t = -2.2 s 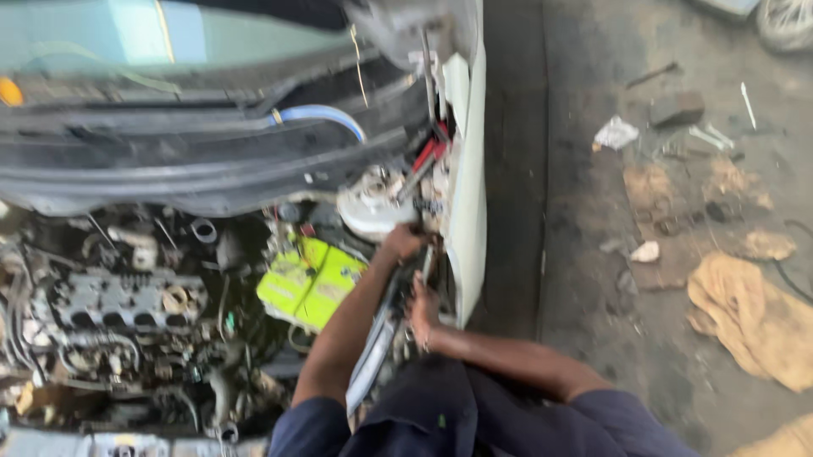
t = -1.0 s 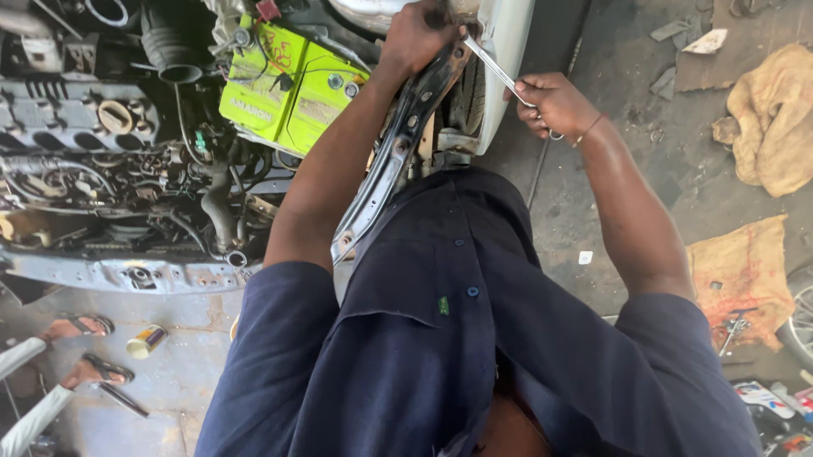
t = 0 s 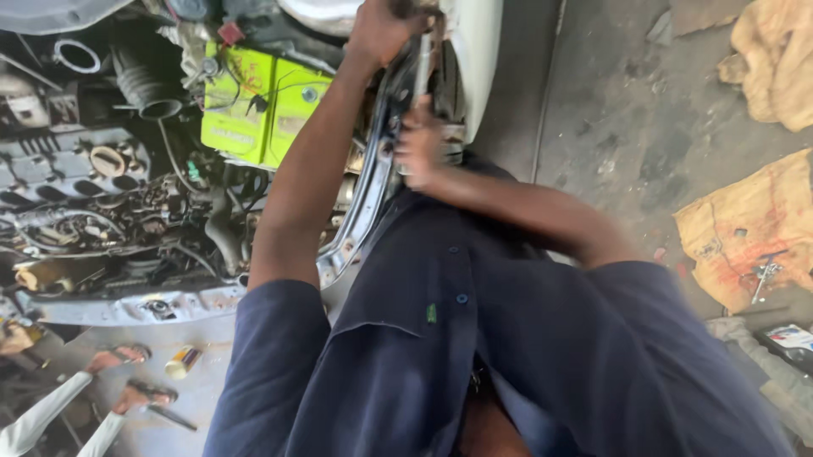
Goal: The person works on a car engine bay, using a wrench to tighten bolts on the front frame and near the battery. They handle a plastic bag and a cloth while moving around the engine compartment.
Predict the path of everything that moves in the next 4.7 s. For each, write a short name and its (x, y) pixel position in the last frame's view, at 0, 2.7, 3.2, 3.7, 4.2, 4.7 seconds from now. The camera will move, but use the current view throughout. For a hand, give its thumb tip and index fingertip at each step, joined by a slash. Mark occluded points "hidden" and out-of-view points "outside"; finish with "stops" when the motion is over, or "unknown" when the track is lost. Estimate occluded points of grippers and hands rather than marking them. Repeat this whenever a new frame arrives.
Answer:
silver ring wrench: (420, 89) (477, 67) (414, 99) (481, 67) (452, 71) (490, 38)
right hand: (429, 84)/(413, 116) (481, 62)/(472, 81) (429, 99)/(410, 108) (486, 64)/(482, 82) (472, 71)/(463, 86) (501, 40)/(492, 63)

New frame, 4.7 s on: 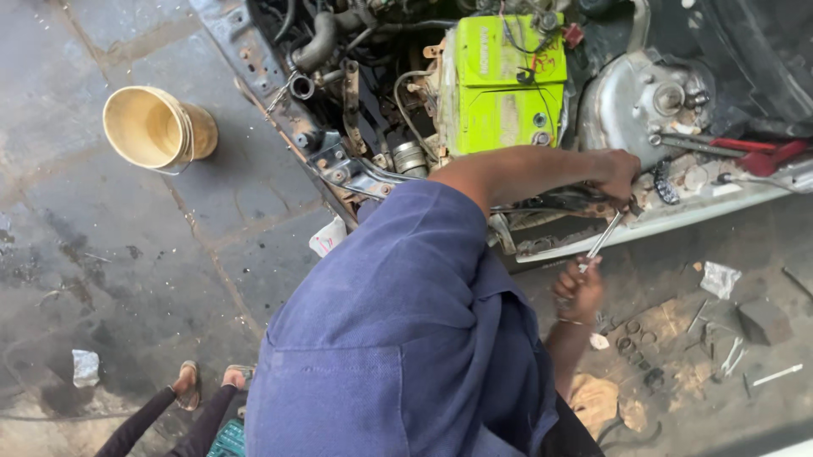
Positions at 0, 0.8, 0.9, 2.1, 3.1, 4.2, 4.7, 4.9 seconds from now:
silver ring wrench: (597, 246) (563, 221) (564, 225) (573, 245) (553, 270) (579, 258) (592, 258) (555, 244)
left hand: (614, 205)/(618, 191) (623, 206)/(620, 189) (625, 209)/(613, 192) (613, 204)/(608, 185) (595, 193)/(604, 179) (597, 206)/(590, 181) (598, 209)/(588, 186) (589, 210)/(578, 186)
right hand: (598, 255)/(579, 255) (578, 223)/(555, 212) (572, 229)/(552, 224) (575, 245)/(556, 248) (565, 272)/(540, 273) (586, 256)/(571, 256) (599, 259)/(583, 268) (557, 245)/(542, 246)

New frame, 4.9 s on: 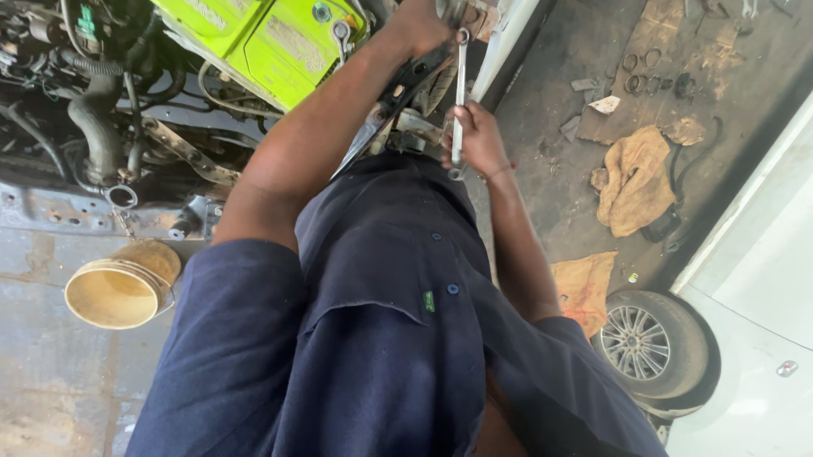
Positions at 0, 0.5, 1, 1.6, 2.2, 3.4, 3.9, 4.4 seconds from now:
silver ring wrench: (459, 107) (486, 88) (470, 86) (460, 80) (518, 116) (535, 136) (518, 102) (492, 78)
left hand: (466, 38)/(440, 21) (473, 15)/(440, 14) unknown
right hand: (459, 107)/(451, 118) (485, 93)/(473, 103) (475, 88)/(461, 100) (464, 87)/(448, 97) (525, 120)/(507, 126) (541, 140)/(527, 148) (522, 110)/(510, 121) (500, 80)/(488, 93)

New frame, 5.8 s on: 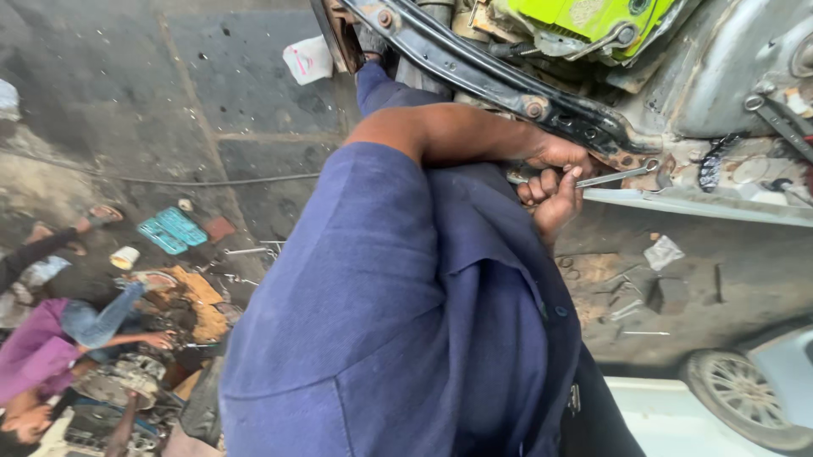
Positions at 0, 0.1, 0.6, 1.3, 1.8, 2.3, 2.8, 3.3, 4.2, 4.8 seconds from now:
silver ring wrench: (587, 183) (591, 181) (594, 173) (589, 199) (596, 162) (599, 195) (595, 158) (592, 153) (576, 181) (588, 179)
left hand: (602, 151)/(593, 167) (596, 154)/(585, 171) (596, 180)/(584, 188) (663, 166)/(677, 148) (664, 166)/(681, 155) (664, 163)/(679, 153) (662, 160)/(681, 150) (664, 153)/(687, 143) (660, 165)/(688, 149) (665, 168)/(690, 156)
right hand: (586, 169)/(567, 165) (595, 177)/(566, 170) (610, 174)/(570, 185) (610, 199)/(570, 211) (610, 172)/(577, 162) (597, 189)/(566, 203) (603, 158)/(574, 152) (609, 158)/(578, 147) (579, 185)/(566, 173) (584, 180)/(570, 165)

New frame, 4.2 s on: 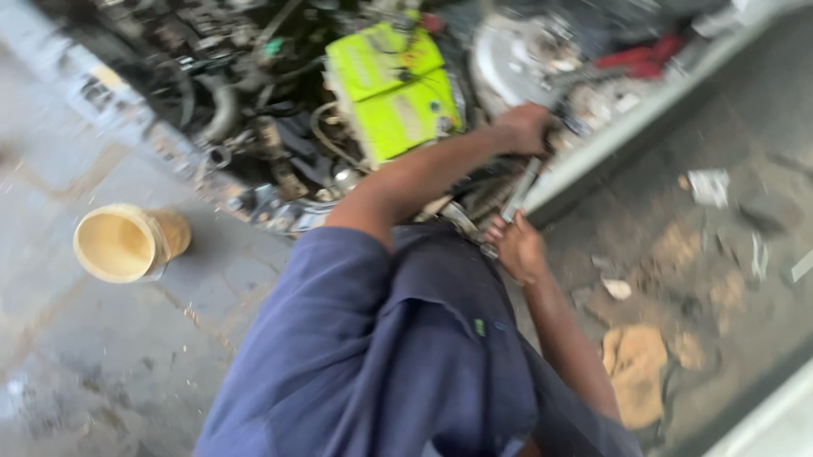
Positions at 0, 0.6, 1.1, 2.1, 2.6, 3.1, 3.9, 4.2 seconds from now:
silver ring wrench: (513, 206) (520, 198) (504, 186) (500, 176) (504, 173) (547, 210) (538, 198) (536, 195)
right hand: (517, 206)/(503, 207) (519, 201)/(501, 201) (514, 181)/(488, 194) (508, 176)/(483, 175) (509, 166)/(488, 179) (558, 200)/(542, 221) (541, 193)/(523, 211) (541, 194)/(526, 209)

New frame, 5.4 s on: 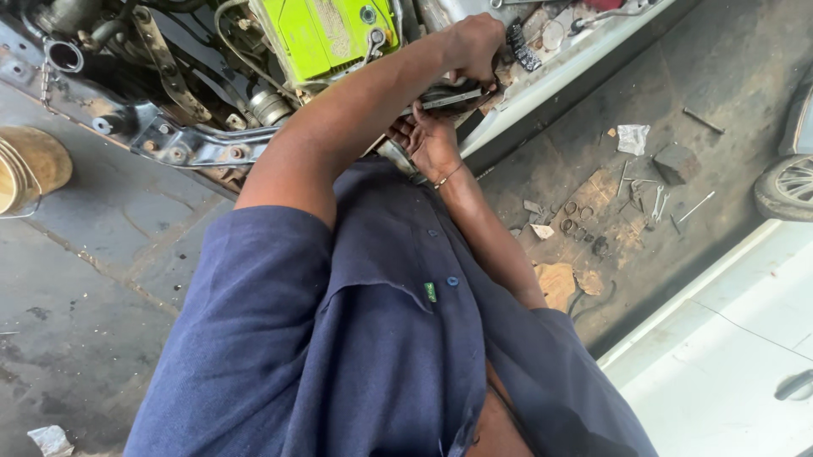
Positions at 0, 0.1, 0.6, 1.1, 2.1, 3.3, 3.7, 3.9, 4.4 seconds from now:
silver ring wrench: (442, 103) (443, 102) (436, 86) (481, 152) (459, 133) (460, 135) (408, 84) (407, 69) (406, 77)
left hand: (489, 87)/(489, 66) (489, 87)/(486, 67) (485, 83)/(491, 61) (481, 84)/(487, 67) (480, 79)/(484, 60) (488, 90)/(480, 69) (488, 82)/(478, 64) (481, 85)/(474, 68) (478, 75)/(474, 61)
right hand: (419, 106)/(406, 102) (416, 101)/(399, 100) (423, 80)/(399, 73) (472, 161)/(457, 164) (456, 143)/(445, 135) (458, 145)/(445, 139) (402, 82)/(397, 74) (400, 72)/(381, 57) (394, 79)/(374, 80)

